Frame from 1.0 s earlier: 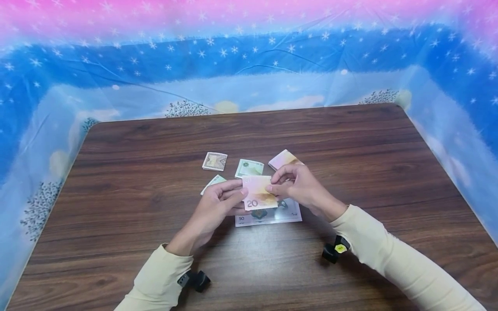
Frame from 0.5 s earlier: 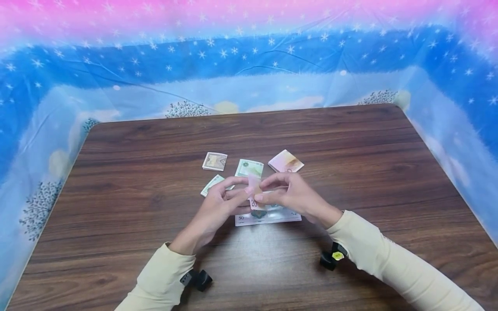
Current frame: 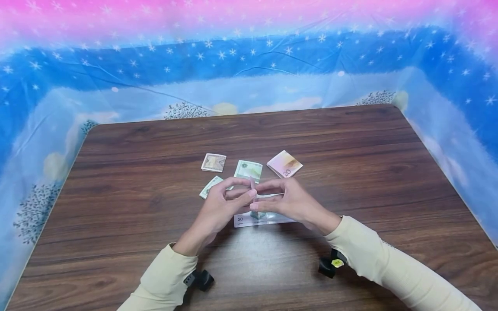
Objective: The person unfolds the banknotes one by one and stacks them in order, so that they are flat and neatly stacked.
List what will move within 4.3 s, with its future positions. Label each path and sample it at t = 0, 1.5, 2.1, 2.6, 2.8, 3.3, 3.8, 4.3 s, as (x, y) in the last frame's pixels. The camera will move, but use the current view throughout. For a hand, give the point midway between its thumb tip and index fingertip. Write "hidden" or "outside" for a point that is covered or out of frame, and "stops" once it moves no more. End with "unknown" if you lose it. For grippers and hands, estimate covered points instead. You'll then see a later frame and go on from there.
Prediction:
pink 20 banknote: (254, 195) (263, 193) (264, 194) (267, 199) (265, 203) (265, 205) stops
left hand: (249, 188) (233, 187) (232, 190) (232, 201) (237, 214) (238, 222) (239, 222) (241, 210)
right hand: (247, 195) (276, 184) (278, 187) (279, 194) (278, 197) (281, 199) (286, 196) (292, 172)

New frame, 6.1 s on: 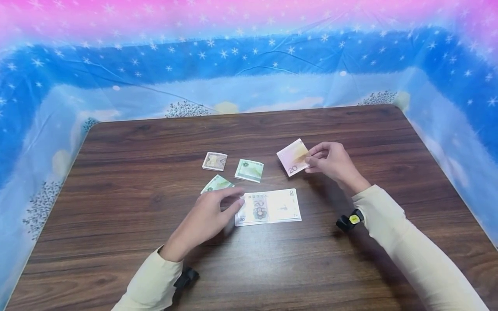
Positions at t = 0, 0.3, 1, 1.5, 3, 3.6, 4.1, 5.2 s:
pink 20 banknote: (294, 157) (283, 164) (253, 184) (250, 187) (261, 189) (263, 194) (269, 195) (267, 207)
left hand: (241, 193) (243, 188) (237, 185) (240, 184) (234, 184) (233, 190) (229, 189) (244, 219)
right hand: (300, 159) (290, 166) (263, 186) (254, 188) (271, 188) (278, 189) (282, 190) (286, 195)

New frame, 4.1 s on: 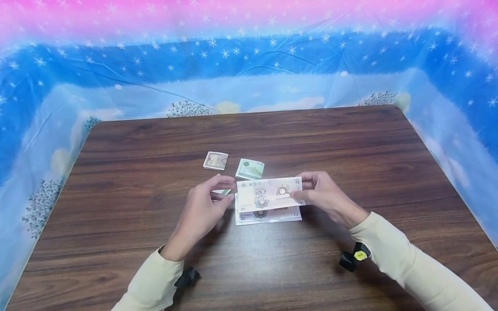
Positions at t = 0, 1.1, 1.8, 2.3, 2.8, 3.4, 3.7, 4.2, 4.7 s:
pink 20 banknote: (270, 194) (268, 205) stops
green 2 banknote: (250, 169) (250, 169) (250, 169) (249, 170) (255, 166) (261, 169) (256, 184) (253, 189) (251, 186)
left hand: (230, 189) (245, 219) (242, 202) (240, 199) (239, 197) (235, 183) (236, 179) (240, 184) (247, 183)
right hand: (284, 190) (286, 195) (263, 170) (253, 169) (261, 162) (267, 166) (262, 179) (259, 183) (247, 189)

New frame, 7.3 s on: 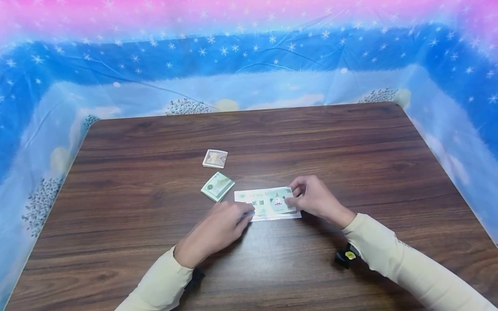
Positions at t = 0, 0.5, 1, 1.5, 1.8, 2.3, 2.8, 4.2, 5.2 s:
green 2 banknote: (218, 187) (218, 187) (219, 183) (228, 180) (238, 176) (244, 173) (248, 174) (256, 177) (260, 185)
left hand: (245, 217) (245, 217) (224, 201) (224, 196) (233, 192) (239, 189) (244, 188) (244, 177) (250, 180)
right hand: (282, 196) (283, 194) (277, 176) (261, 169) (256, 168) (255, 166) (252, 169) (260, 177) (260, 185)

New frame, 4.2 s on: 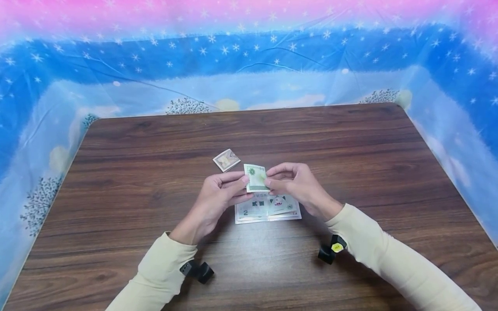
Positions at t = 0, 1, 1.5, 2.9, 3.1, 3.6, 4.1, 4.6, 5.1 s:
green 2 banknote: (256, 178) (260, 186) (266, 189) (267, 204) stops
small brown banknote: (226, 160) (226, 160) (226, 160) (226, 160) (226, 160) (226, 160) (232, 159) (252, 164) (258, 166)
left hand: (245, 178) (250, 180) (242, 183) (243, 197) (243, 198) (230, 175) (232, 177) (247, 185) (251, 185)
right hand: (261, 178) (261, 185) (273, 187) (280, 195) (281, 195) (278, 182) (268, 164) (264, 158) (261, 159)

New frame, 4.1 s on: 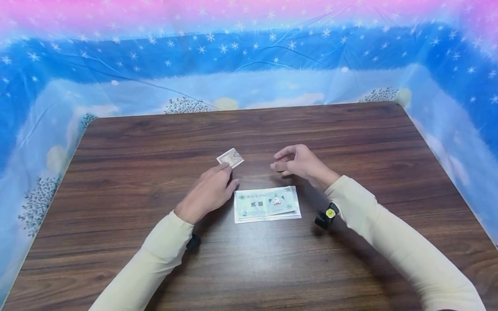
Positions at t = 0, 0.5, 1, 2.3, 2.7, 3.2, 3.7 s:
small brown banknote: (230, 159) (251, 164) (256, 165) (252, 168) (254, 174) (260, 177) (263, 185)
left hand: (231, 177) (246, 184) (250, 185) (247, 166) (250, 170) (246, 172) (245, 183)
right hand: (267, 163) (263, 157) (260, 159) (249, 172) (248, 176) (262, 177) (272, 184)

